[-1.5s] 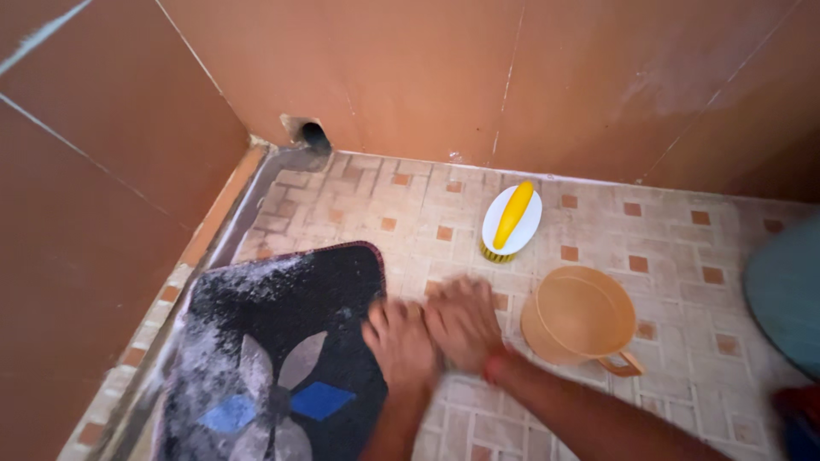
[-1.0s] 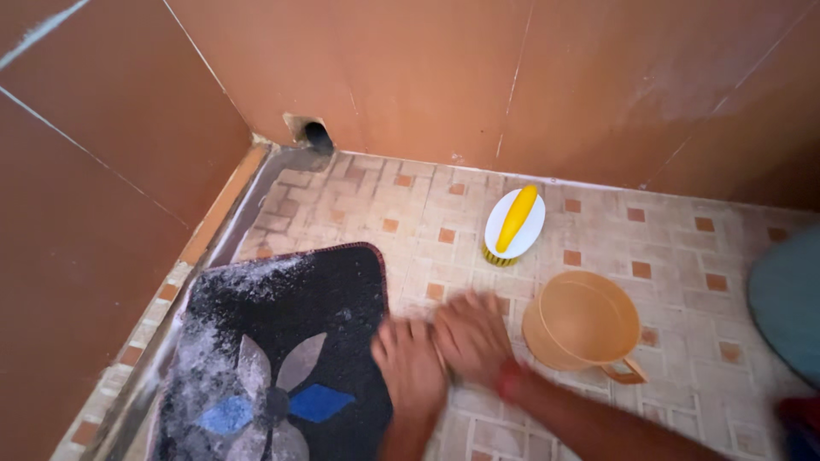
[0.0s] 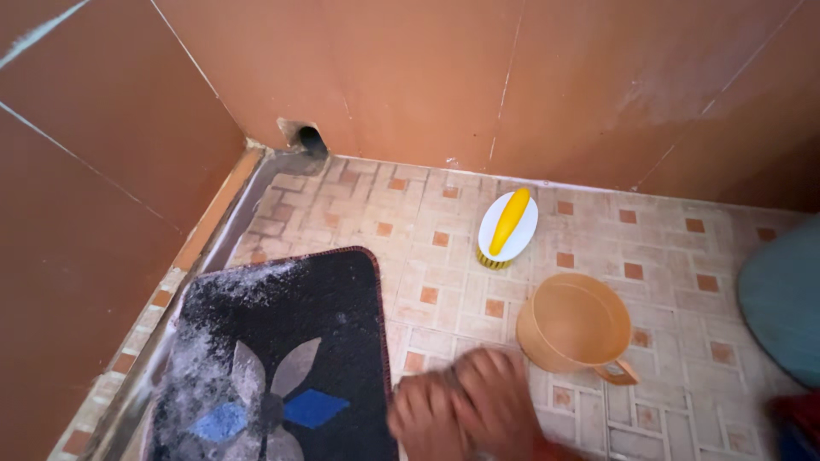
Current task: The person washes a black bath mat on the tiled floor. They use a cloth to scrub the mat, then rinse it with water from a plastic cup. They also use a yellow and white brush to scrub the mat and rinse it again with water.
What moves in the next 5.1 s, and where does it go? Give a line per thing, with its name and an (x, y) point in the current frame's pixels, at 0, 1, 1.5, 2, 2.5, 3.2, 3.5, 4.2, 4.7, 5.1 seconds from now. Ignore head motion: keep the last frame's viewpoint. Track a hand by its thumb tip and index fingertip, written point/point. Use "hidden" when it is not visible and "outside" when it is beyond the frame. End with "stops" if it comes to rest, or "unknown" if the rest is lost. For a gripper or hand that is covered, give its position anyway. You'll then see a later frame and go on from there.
brown patterned cloth: (454, 400) (465, 411) (434, 351) (461, 360) (490, 381) (435, 319) (430, 335) (427, 329) (437, 357) (409, 334)
orange plastic cup: (575, 324) (575, 324) (575, 324) (575, 324) (575, 324) (581, 325) (526, 309) (588, 323) (585, 314) (585, 314)
left hand: (456, 393)/(433, 372) (454, 397)/(438, 379) (374, 278)/(379, 281) (391, 283)/(441, 327) (498, 372)/(469, 310) (464, 372)/(474, 360) (454, 352)/(460, 293) (474, 315)/(463, 281) (397, 315)/(372, 300) (415, 330)/(392, 313)
right hand: (454, 397)/(458, 368) (461, 404)/(466, 388) (455, 395)/(442, 313) (540, 366)/(487, 323) (550, 286)/(534, 295) (549, 355)/(555, 358) (519, 345)/(519, 346) (569, 359)/(575, 356) (422, 279)/(445, 272) (421, 332)/(427, 324)

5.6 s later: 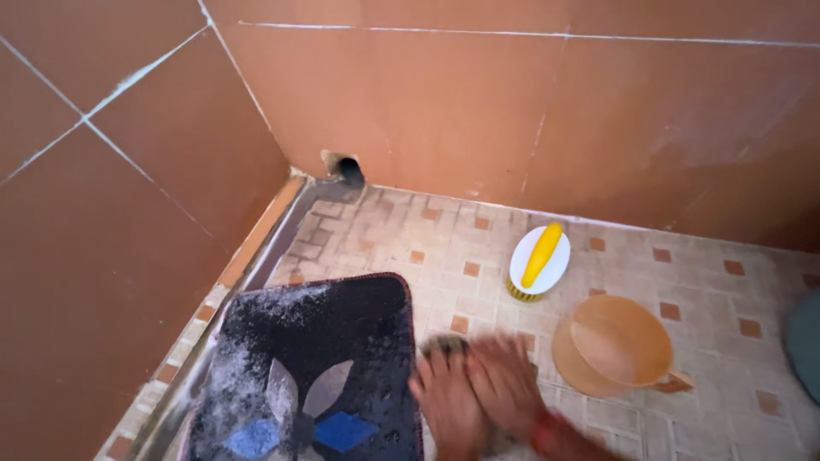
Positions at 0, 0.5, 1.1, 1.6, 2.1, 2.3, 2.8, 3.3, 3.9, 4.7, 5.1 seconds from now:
brown patterned cloth: (464, 378) (475, 386) (466, 371) (471, 370) (475, 380) (467, 377) (484, 385) (477, 377) (476, 396) (483, 414) (476, 412)
left hand: (471, 370)/(458, 349) (462, 369)/(454, 355) (456, 345)/(432, 335) (456, 334)/(437, 332) (459, 347)/(451, 346) (457, 342)/(446, 343) (458, 337)/(435, 336) (451, 326)/(432, 326) (440, 342)/(421, 348) (493, 410)/(480, 407) (468, 386)/(452, 371)
right hand: (472, 365)/(468, 350) (455, 380)/(460, 365) (457, 341)/(469, 337) (467, 334)/(466, 322) (469, 350)/(467, 345) (479, 337)/(482, 349) (473, 306)/(490, 298) (459, 318)/(469, 328) (471, 315)/(486, 305) (490, 409)/(490, 402) (471, 376)/(475, 369)

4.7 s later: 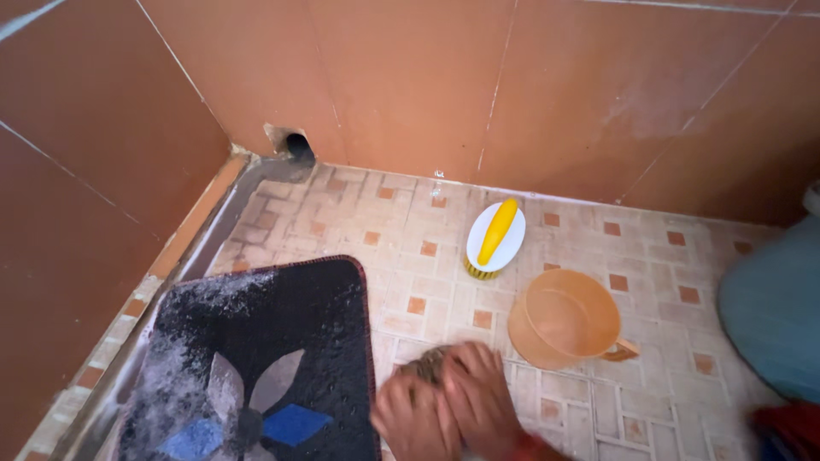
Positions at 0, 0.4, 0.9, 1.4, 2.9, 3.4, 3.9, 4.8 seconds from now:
brown patterned cloth: (436, 384) (430, 383) (439, 381) (442, 378) (429, 410) (433, 419) (434, 398) (417, 379)
left hand: (445, 379)/(433, 377) (422, 357)/(407, 345) (410, 333)/(393, 329) (408, 313)/(391, 316) (412, 371)/(408, 372) (421, 413)/(415, 397) (430, 397)/(411, 382) (395, 319)/(377, 307)
right hand: (442, 378)/(442, 372) (423, 348)/(428, 341) (413, 330)/(426, 330) (411, 302)/(422, 290) (415, 373)/(427, 372) (435, 423)/(435, 394) (438, 417)/(440, 403) (391, 315)/(408, 298)

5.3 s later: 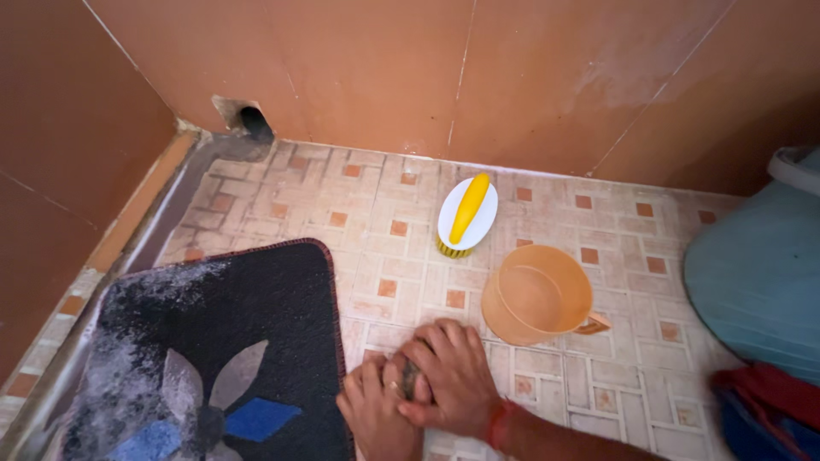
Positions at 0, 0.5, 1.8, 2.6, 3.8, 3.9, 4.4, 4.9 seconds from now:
brown patterned cloth: (410, 382) (404, 358) (410, 369) (473, 433) outside stops
black bath mat with flower design: (209, 424) (209, 424) (209, 424) (209, 424) (204, 424) (225, 411) (316, 361) (322, 367)
left hand: (419, 377)/(397, 356) (388, 329)/(386, 337) (377, 337)/(375, 346) (412, 331)/(428, 358) (234, 414)/(180, 379) (259, 403)/(200, 370) (361, 377)/(296, 336) (360, 335)/(316, 287)
right hand: (398, 409)/(407, 351) (380, 345)/(401, 337) (385, 323)/(403, 331) (421, 389)/(431, 364) (247, 443)/(269, 357) (275, 430)/(295, 348) (385, 403)/(396, 340) (410, 253)/(432, 206)

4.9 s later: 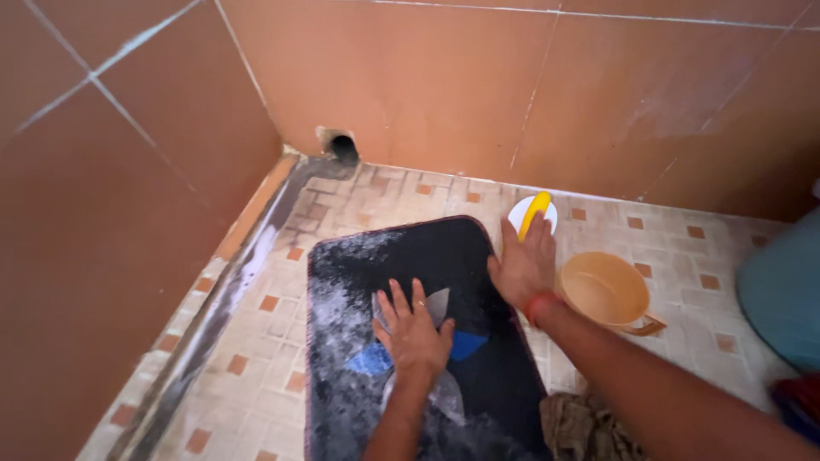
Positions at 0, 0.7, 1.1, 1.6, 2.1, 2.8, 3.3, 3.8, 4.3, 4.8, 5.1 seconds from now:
yellow and white scrub brush: (532, 220) (457, 298) (446, 304) (451, 311) (452, 316) (431, 274) (427, 284) (403, 319) (434, 270) (433, 257) (428, 252)
left hand: (450, 325)/(413, 283) (451, 363)/(406, 319) (471, 425)/(394, 354) (450, 403)/(392, 355) (412, 361)/(389, 343) (401, 350)/(386, 314) (394, 349)/(383, 315) (387, 347)/(378, 315) (388, 345)/(354, 319) (387, 345)/(348, 319) (381, 350)/(351, 323)
right hand: (493, 258)/(513, 218) (463, 332)/(451, 282) (450, 349)/(461, 279) (445, 358)/(460, 304) (449, 350)/(467, 280) (454, 309)/(431, 248) (451, 325)/(423, 263) (434, 351)/(385, 307) (450, 304)/(427, 243) (443, 296)/(437, 230) (438, 287)/(427, 222)

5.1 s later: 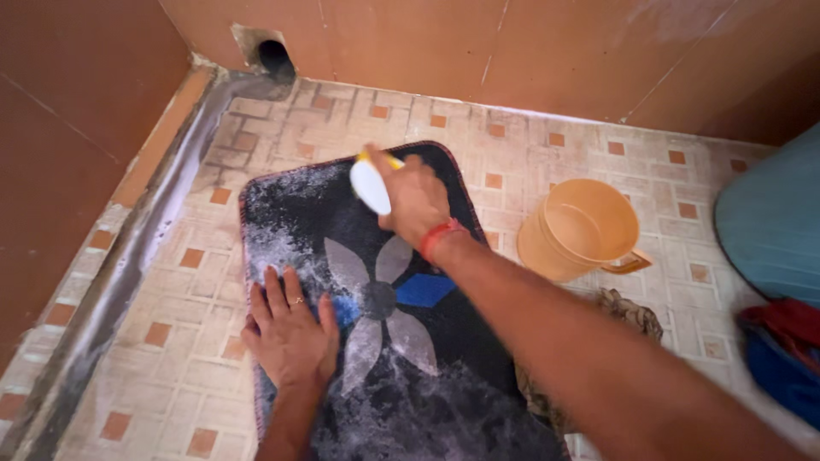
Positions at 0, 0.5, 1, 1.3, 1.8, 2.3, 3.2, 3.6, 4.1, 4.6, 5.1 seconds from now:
orange plastic cup: (579, 229) (579, 229) (579, 229) (579, 229) (579, 229) (579, 229) (579, 229) (579, 229) (579, 229) (541, 222) (408, 257)
yellow and white scrub brush: (375, 182) (339, 215) (316, 199) (305, 204) (284, 215) (274, 199) (315, 225) (423, 191) (487, 189) (491, 181) (491, 181)
left hand: (323, 297)/(285, 269) (308, 297)/(272, 266) (310, 296)/(264, 266) (310, 293)/(264, 264) (312, 292)/(266, 262) (312, 293)/(266, 263) (304, 292)/(267, 262) (366, 278)/(328, 247) (489, 237)/(460, 202) (456, 247)/(449, 221) (350, 249)/(394, 244)
right hand: (385, 223)/(368, 142) (364, 258)/(328, 186) (338, 231)/(296, 170) (327, 228)/(279, 176) (320, 251)/(256, 196) (305, 229)/(264, 178) (338, 260)/(293, 196) (423, 230)/(426, 150) (501, 230)/(506, 175) (546, 255)/(540, 262) (410, 302)/(397, 289)

